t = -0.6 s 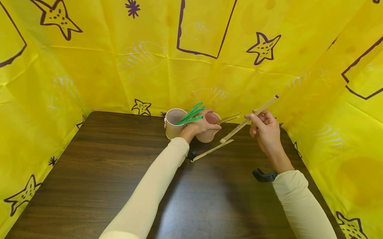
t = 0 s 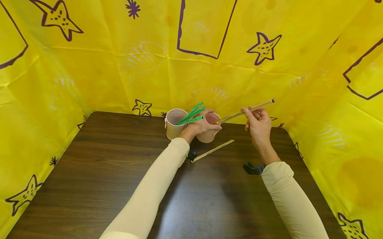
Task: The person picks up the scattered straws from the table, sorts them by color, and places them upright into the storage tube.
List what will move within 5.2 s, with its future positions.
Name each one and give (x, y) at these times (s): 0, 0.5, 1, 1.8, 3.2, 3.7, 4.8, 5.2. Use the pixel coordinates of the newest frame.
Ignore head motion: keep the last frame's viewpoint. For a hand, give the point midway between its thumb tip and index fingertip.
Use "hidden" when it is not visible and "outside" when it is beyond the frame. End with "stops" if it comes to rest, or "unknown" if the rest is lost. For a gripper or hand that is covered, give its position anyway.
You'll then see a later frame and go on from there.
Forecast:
tan paper-wrapped straw: (245, 112) (238, 114) (224, 119) hidden hidden hidden hidden hidden
tan paper-wrapped straw: (213, 151) (213, 151) (213, 151) (213, 151) (226, 159) (234, 144) (250, 108) (238, 113)
right hand: (246, 108) (238, 111) (239, 111) (221, 142) (220, 161) (232, 146) (250, 105) (239, 109)

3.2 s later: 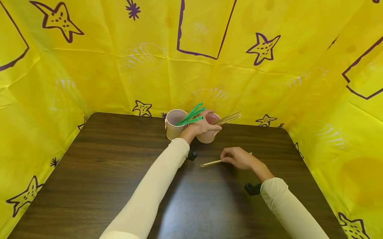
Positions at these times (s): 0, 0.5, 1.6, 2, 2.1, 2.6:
tan paper-wrapped straw: (226, 159) (234, 144) (249, 108) (238, 113) (237, 113) (223, 121)
right hand: (220, 161) (232, 146) (250, 105) (239, 109) (237, 110) (235, 110)

